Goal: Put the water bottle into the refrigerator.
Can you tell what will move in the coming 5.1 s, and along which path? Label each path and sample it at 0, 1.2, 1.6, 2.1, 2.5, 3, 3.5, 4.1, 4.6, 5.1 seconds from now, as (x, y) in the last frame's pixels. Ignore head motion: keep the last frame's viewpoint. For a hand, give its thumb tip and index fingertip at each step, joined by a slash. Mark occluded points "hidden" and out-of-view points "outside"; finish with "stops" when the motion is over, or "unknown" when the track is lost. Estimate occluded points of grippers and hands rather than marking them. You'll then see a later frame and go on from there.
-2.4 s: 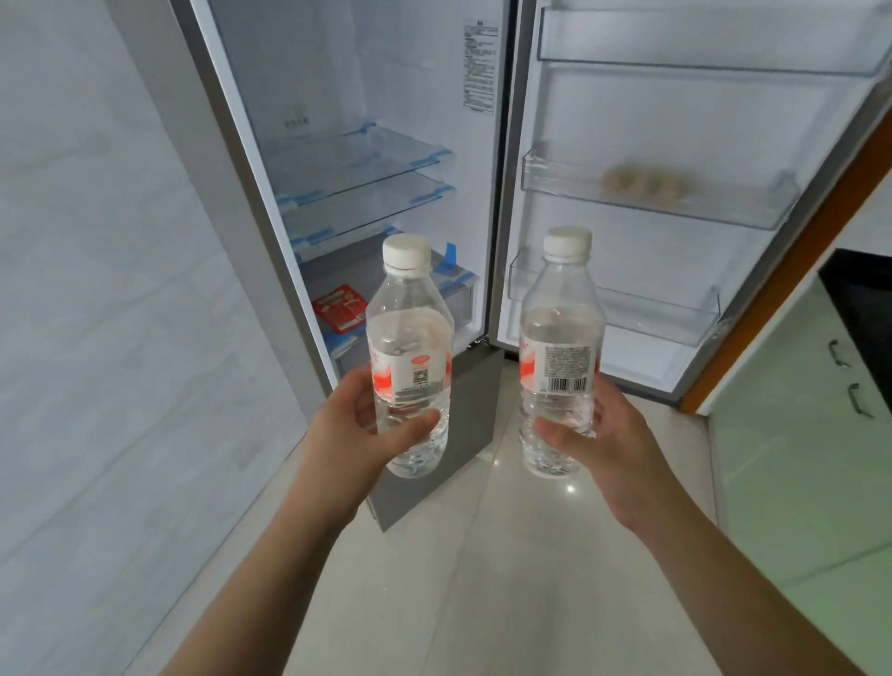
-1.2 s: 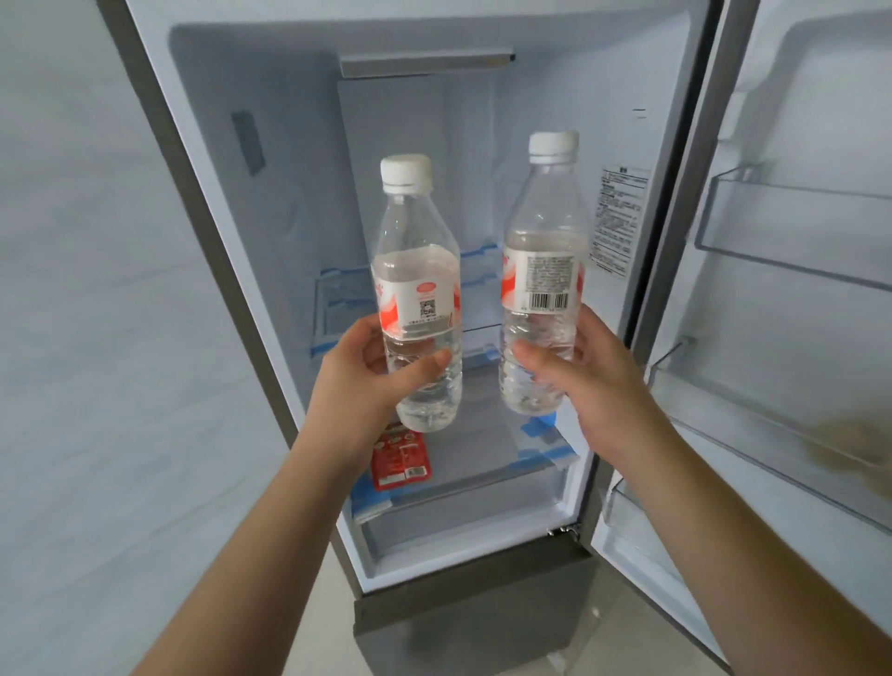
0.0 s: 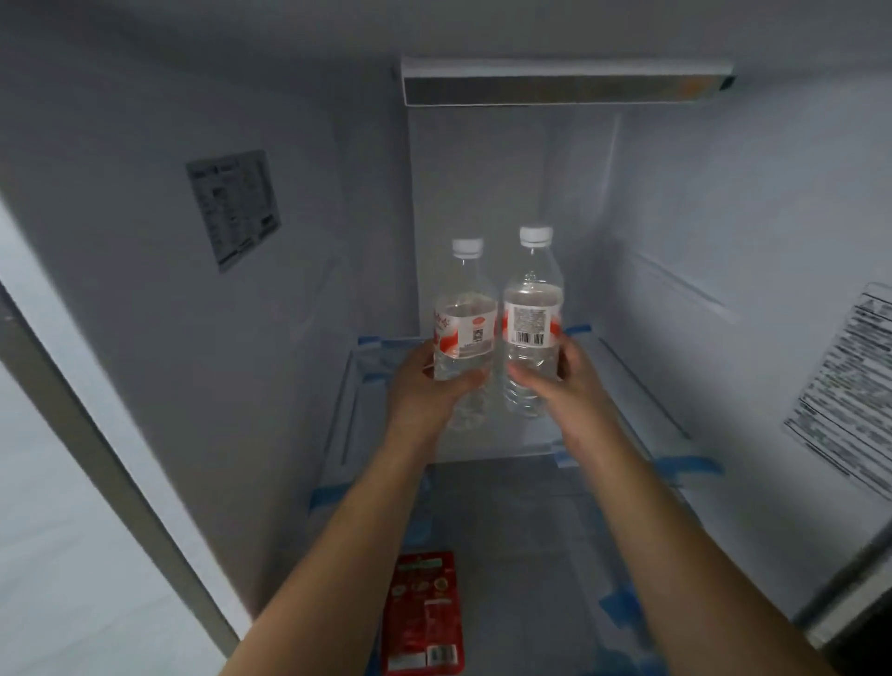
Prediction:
clear water bottle with red and white label: (466, 334) (468, 312) (468, 312) (468, 312) (468, 312) (468, 312) (468, 312) hidden hidden hidden
left hand: (487, 375)/(467, 347) (480, 368)/(430, 331) (470, 445)/(440, 384) (478, 577)/(457, 503) outside/(483, 668) outside unknown
right hand: (505, 367)/(529, 332) (512, 354)/(549, 341) (527, 437)/(561, 399) (539, 593)/(564, 541) outside/(621, 673) outside unknown

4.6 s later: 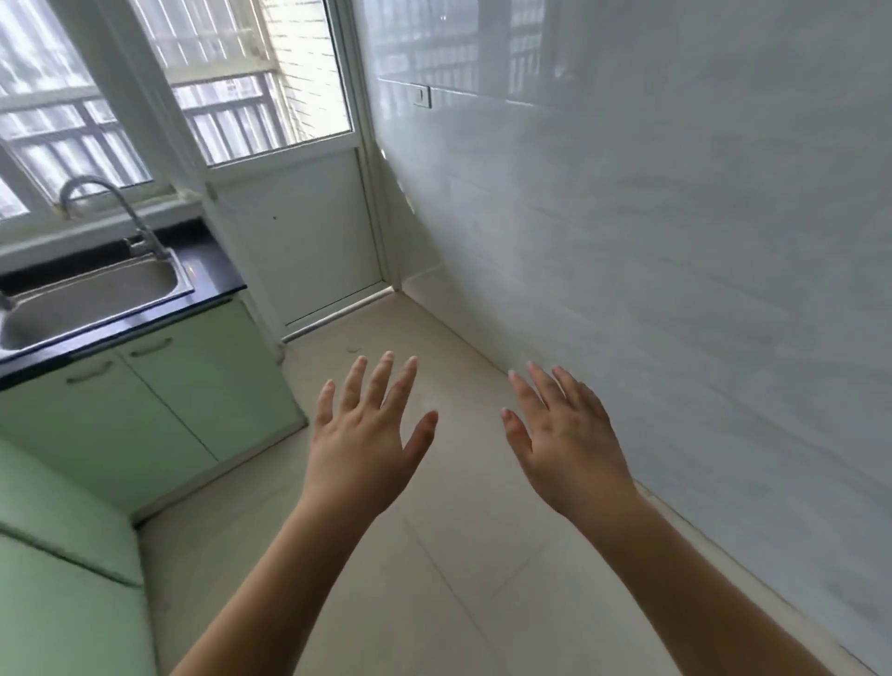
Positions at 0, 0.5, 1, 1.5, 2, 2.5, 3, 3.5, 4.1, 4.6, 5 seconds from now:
left hand: (433, 408)/(409, 348) (175, 445)/(143, 391) outside outside outside outside outside outside outside outside outside
right hand: (510, 409)/(511, 368) (270, 415)/(277, 368) (15, 448)/(39, 399) outside/(5, 370) outside outside outside outside outside outside outside

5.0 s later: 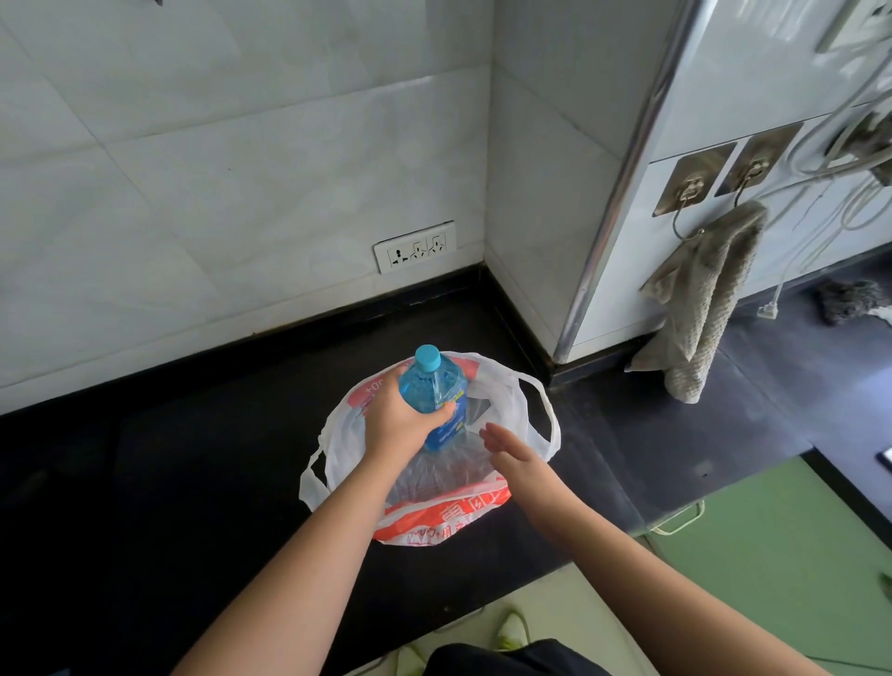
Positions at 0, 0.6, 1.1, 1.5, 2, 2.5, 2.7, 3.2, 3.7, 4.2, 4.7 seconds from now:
large blue drink bottle: (433, 396) (415, 375) (414, 376) (386, 372) (364, 382) (335, 421) (306, 470) outside hidden hidden hidden
left hand: (453, 404)/(414, 368) (421, 399)/(390, 340) (386, 428)/(359, 334) (319, 425)/(295, 338) (282, 461)/(263, 351) (309, 530)/(246, 414) (280, 613)/(187, 498) unknown
right hand: (495, 453)/(482, 424) (487, 414)/(463, 419) (436, 413)/(422, 416) (412, 421)/(397, 422) (381, 449)/(364, 447) (403, 488)/(370, 490) (382, 545)/(345, 550) outside unknown

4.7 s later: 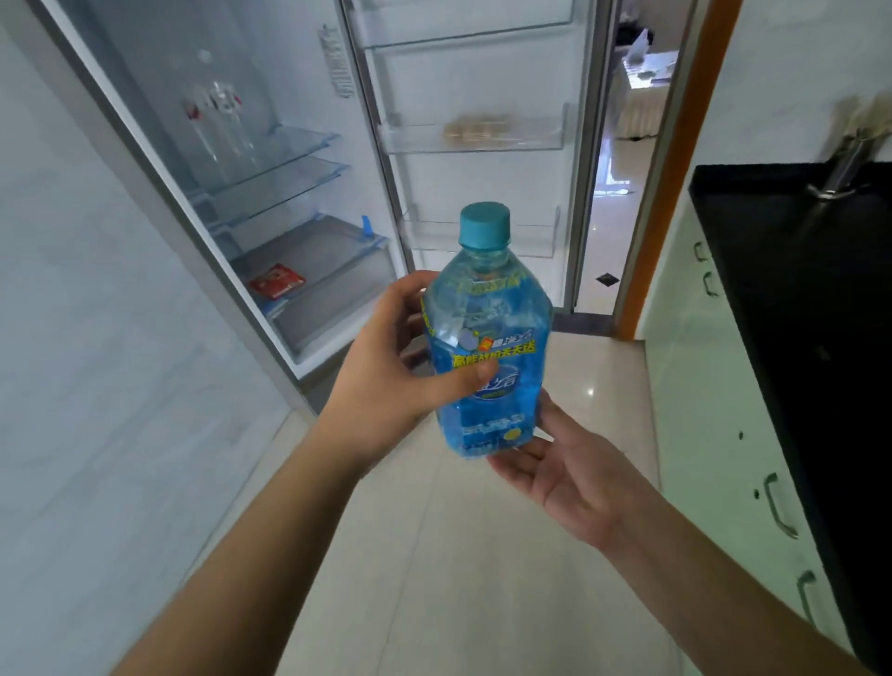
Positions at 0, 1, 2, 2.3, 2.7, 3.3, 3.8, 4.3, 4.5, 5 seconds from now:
large blue drink bottle: (486, 334) (308, 178) (284, 118) (252, 115) (237, 113) (240, 109) (237, 115) (230, 114) stops
left hand: (490, 372)/(451, 289) (301, 178)/(279, 151) (289, 111)/(256, 98) (255, 113)/(225, 99) (239, 111)/(211, 98) (241, 108)/(216, 100) (239, 113)/(215, 106) (232, 114)/(203, 104) (229, 116)/(207, 115) (235, 132)/(210, 120)
right hand: (532, 390)/(500, 397) (356, 220)/(339, 237) (324, 163)/(312, 176) (286, 161)/(281, 166) (269, 155)/(266, 152) (265, 144)/(264, 134) (262, 150)/(260, 139) (254, 148)/(255, 141) stops

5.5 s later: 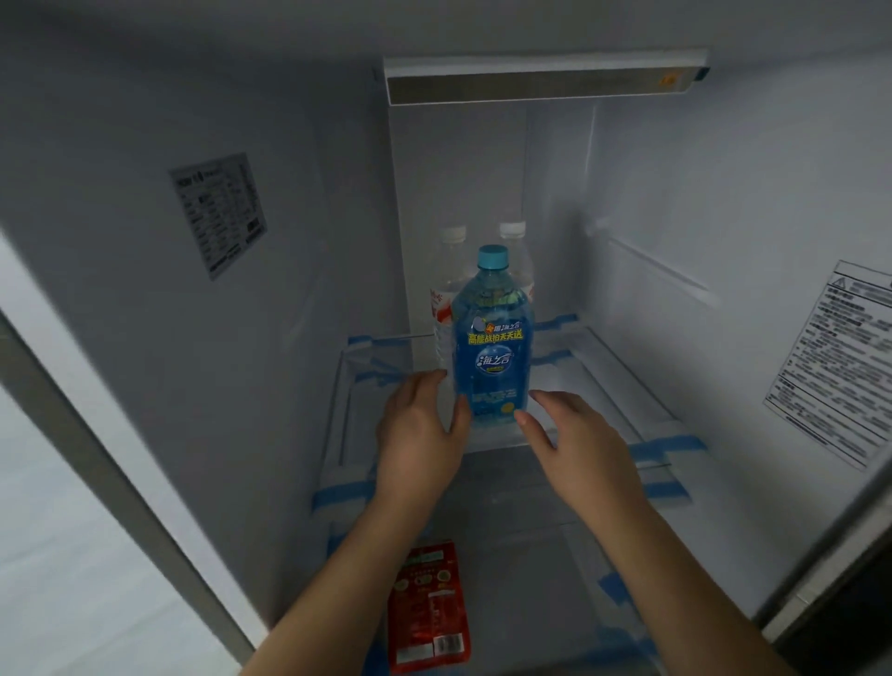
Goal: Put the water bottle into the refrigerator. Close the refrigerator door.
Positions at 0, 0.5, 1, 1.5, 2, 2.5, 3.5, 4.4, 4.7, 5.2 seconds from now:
left hand: (461, 394)/(444, 374) (458, 530)/(439, 474) outside/(426, 617) outside outside unknown
right hand: (519, 413)/(530, 391) (505, 524)/(521, 478) outside/(526, 630) outside outside unknown

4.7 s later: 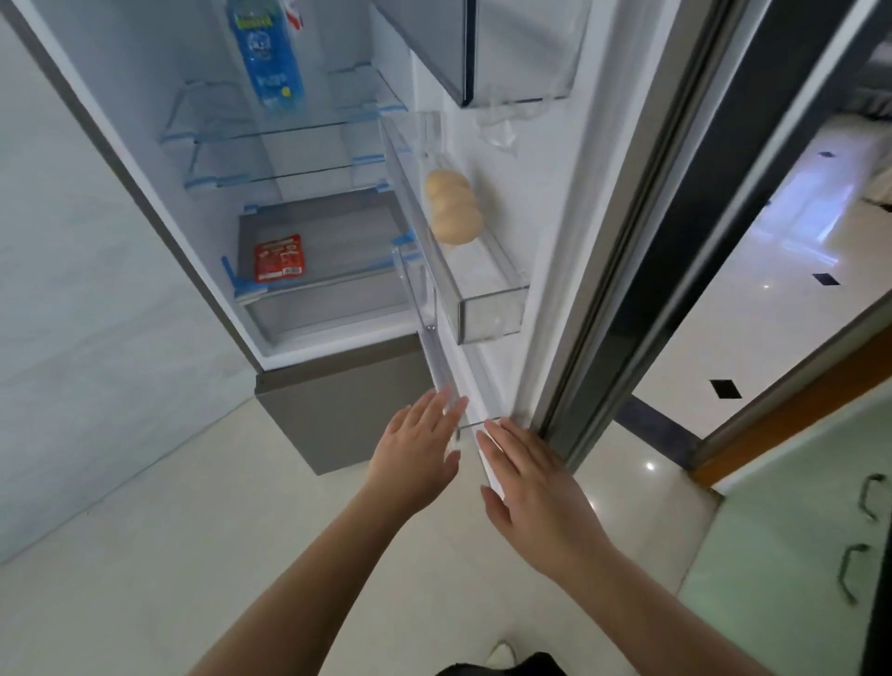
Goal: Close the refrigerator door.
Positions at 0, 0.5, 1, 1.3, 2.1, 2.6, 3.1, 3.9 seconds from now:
gray refrigerator door: (537, 195) (514, 171) (439, 176) (343, 179) (300, 170) (331, 156) (330, 142) (317, 125)
left hand: (461, 444)/(461, 390) (366, 472)/(361, 409) (302, 476)/(298, 410) (269, 424)/(259, 375) (164, 314)/(130, 303) (132, 273)/(74, 240) (161, 245)/(97, 186) (212, 238)/(172, 183)
right hand: (485, 485)/(483, 432) (401, 504)/(392, 441) (320, 443)/(342, 367) (275, 415)/(275, 340) (226, 322)/(201, 262) (220, 259)/(192, 184) (216, 241)/(184, 174) (249, 225)/(232, 170)

